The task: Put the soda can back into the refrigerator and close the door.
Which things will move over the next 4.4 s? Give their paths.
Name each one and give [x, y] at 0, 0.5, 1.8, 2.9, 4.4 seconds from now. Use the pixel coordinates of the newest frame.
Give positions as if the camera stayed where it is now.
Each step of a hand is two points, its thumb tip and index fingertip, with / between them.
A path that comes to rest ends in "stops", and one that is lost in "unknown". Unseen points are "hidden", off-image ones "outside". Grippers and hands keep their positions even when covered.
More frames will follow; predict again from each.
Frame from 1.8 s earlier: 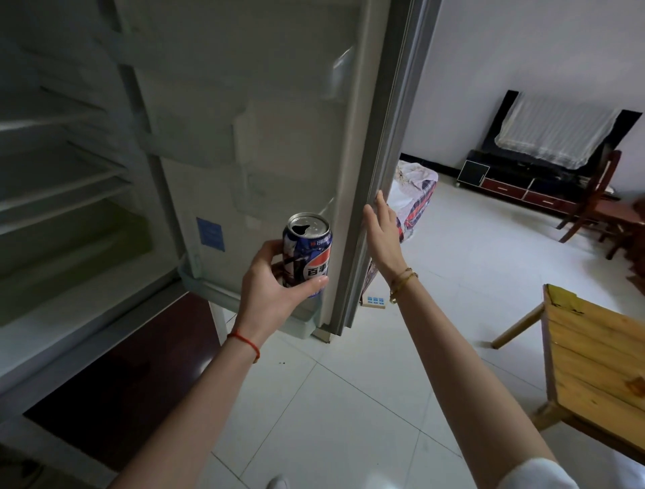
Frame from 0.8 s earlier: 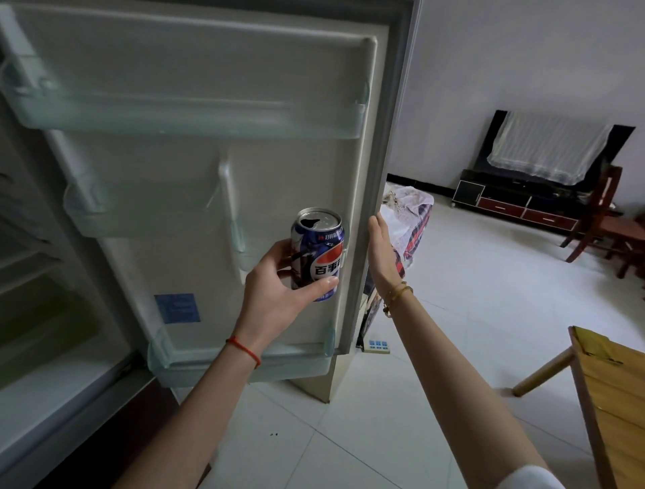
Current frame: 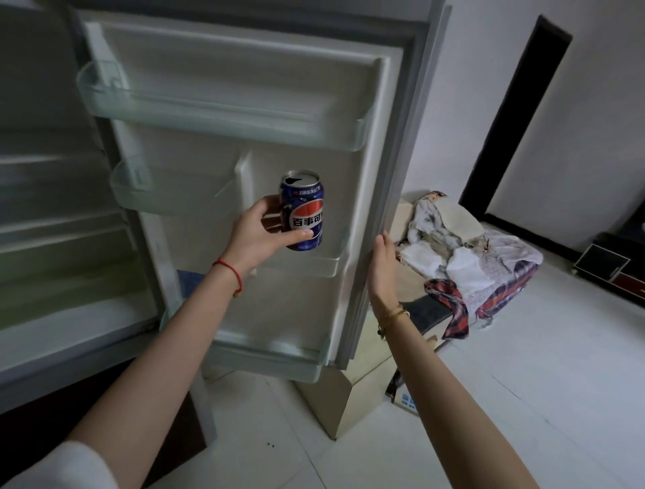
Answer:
blue Pepsi can: [301, 210] [306, 221] [296, 241] stops
dark red upper refrigerator door: [257, 197] [250, 193] [247, 189] [256, 206] outside
left hand: [308, 236]/[289, 205] [308, 246]/[298, 217] [309, 270]/[323, 251] [293, 335]/[301, 291] outside
right hand: [379, 238]/[385, 232] [384, 240]/[386, 231] [396, 233]/[403, 228] [398, 266]/[396, 252] outside

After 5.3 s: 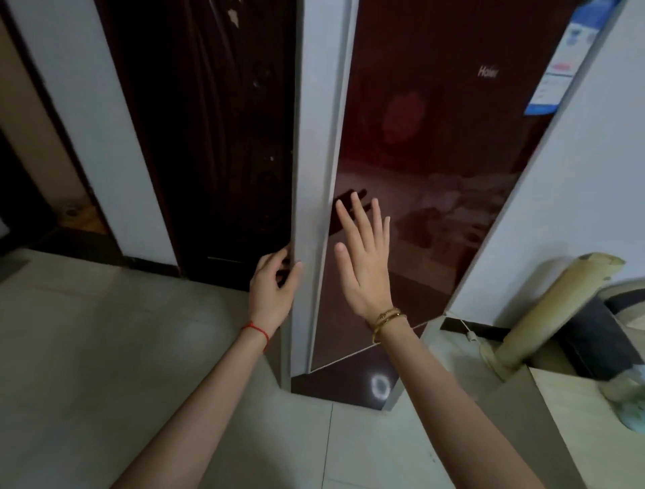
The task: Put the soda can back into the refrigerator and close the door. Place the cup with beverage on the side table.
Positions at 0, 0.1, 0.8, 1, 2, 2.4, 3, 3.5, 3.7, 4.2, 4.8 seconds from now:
dark red upper refrigerator door: [423, 166] [416, 155] [387, 123] [381, 121] [357, 128] [357, 128] [357, 128] [357, 128] [357, 128] hidden hidden
left hand: [298, 264]/[289, 244] [291, 252]/[285, 237] [280, 209]/[274, 189] [279, 206]/[277, 186] [276, 200]/[277, 178] [274, 206]/[281, 184] [333, 279]/[355, 258] outside/[455, 488] outside unknown
right hand: [341, 237]/[345, 201] [331, 225]/[333, 192] [301, 182]/[310, 154] [302, 177]/[311, 150] [303, 174]/[312, 143] [320, 204]/[336, 184] [393, 316]/[422, 305] outside outside unknown

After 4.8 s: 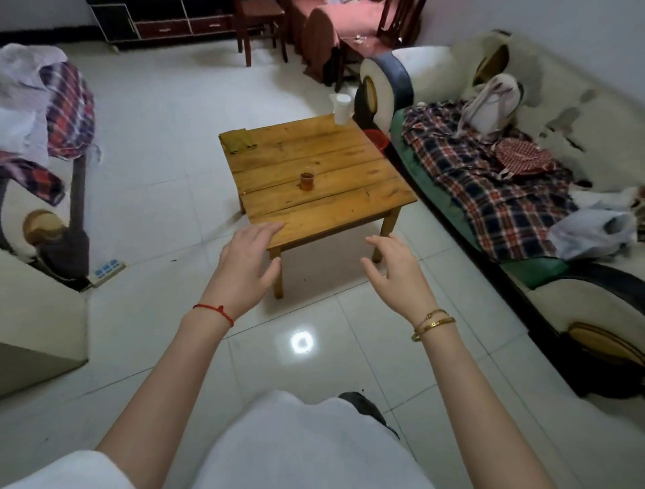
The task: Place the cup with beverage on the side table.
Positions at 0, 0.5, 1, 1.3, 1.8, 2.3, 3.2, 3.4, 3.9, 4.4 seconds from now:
clear plastic cup of brown beverage: [306, 180] [306, 180] [306, 180] [306, 180] [306, 180] [306, 180] [307, 183] [307, 177] [312, 160] [317, 138]
left hand: [278, 257]/[280, 222] [363, 182]/[359, 156] [361, 151]/[352, 130] [340, 131]/[332, 113] [312, 126]/[302, 109] [311, 147]/[296, 135] [317, 184]/[302, 175] [317, 174]/[304, 170] [322, 155]/[308, 153] [328, 135]/[313, 127]
right hand: [364, 258]/[368, 238] [423, 180]/[420, 168] [410, 139]/[403, 131] [381, 120]/[375, 115] [348, 110]/[345, 106] [343, 128]/[339, 130] [323, 180]/[316, 183] [322, 180]/[315, 183] [324, 167]/[317, 165] [332, 141]/[326, 149]

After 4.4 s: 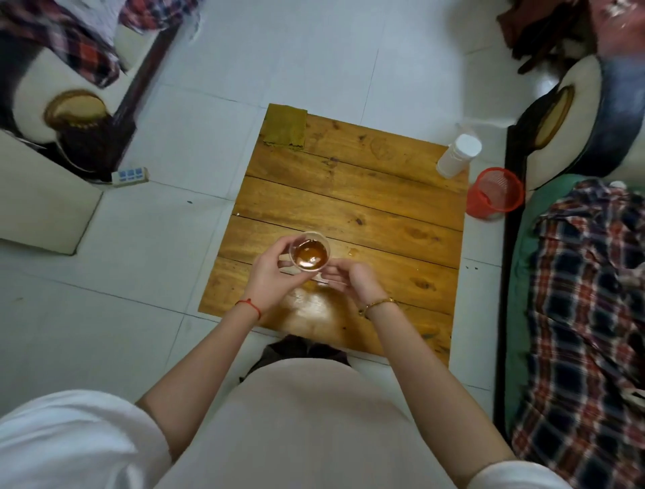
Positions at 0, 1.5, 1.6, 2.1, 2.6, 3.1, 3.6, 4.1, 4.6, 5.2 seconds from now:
clear plastic cup of brown beverage: [309, 253] outside outside outside outside outside outside outside outside outside
left hand: [318, 272]/[307, 238] outside outside outside outside outside outside outside outside outside
right hand: [335, 267]/[323, 267] outside outside outside outside outside outside outside outside outside

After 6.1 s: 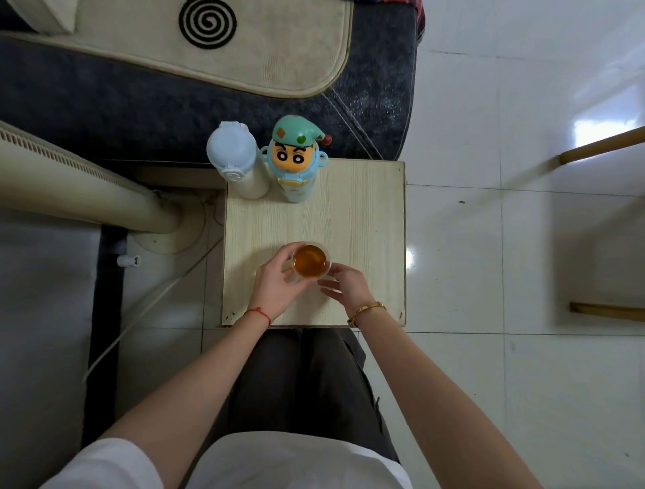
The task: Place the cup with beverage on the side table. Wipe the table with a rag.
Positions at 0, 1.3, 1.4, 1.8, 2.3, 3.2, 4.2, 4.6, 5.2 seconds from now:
clear plastic cup of brown beverage: [309, 261] [308, 275] [308, 275] [308, 275] hidden hidden hidden hidden hidden
left hand: [319, 278]/[308, 245] [287, 308]/[292, 243] [294, 315]/[302, 248] [435, 377]/[459, 286] outside outside outside outside outside
right hand: [333, 277]/[321, 268] [418, 311]/[429, 265] [444, 333]/[453, 280] outside outside outside outside outside outside

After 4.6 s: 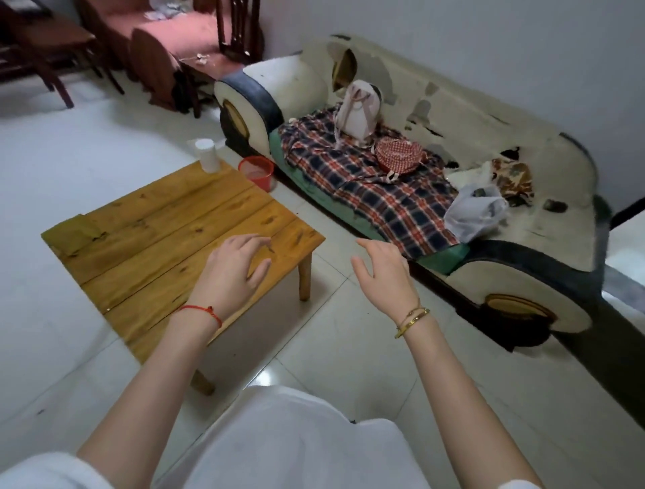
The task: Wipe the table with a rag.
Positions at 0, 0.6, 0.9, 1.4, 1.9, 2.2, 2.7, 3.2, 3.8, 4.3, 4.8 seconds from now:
olive green rag: [74, 234] [74, 234] [74, 234] [74, 234] [74, 234] [74, 234] [74, 234] [74, 236] [77, 238] [101, 233] [200, 202]
left hand: [269, 259]/[269, 241] [235, 243]/[223, 230] [209, 231]/[197, 220] [155, 206]/[143, 198] [140, 214]/[131, 211] [123, 224]/[121, 224] [59, 239]/[61, 241] [64, 249]/[60, 256] [64, 240]/[66, 243] [88, 231]/[86, 225] [162, 224]/[163, 226]
right hand: [355, 256]/[358, 240] [313, 216]/[308, 206] [280, 199]/[276, 192] [220, 175]/[216, 171] [206, 173]/[202, 173] [179, 173]/[181, 178] [105, 202]/[111, 208] [95, 230]/[99, 233] [94, 231]/[98, 226] [109, 216]/[108, 229] [199, 191]/[198, 192]

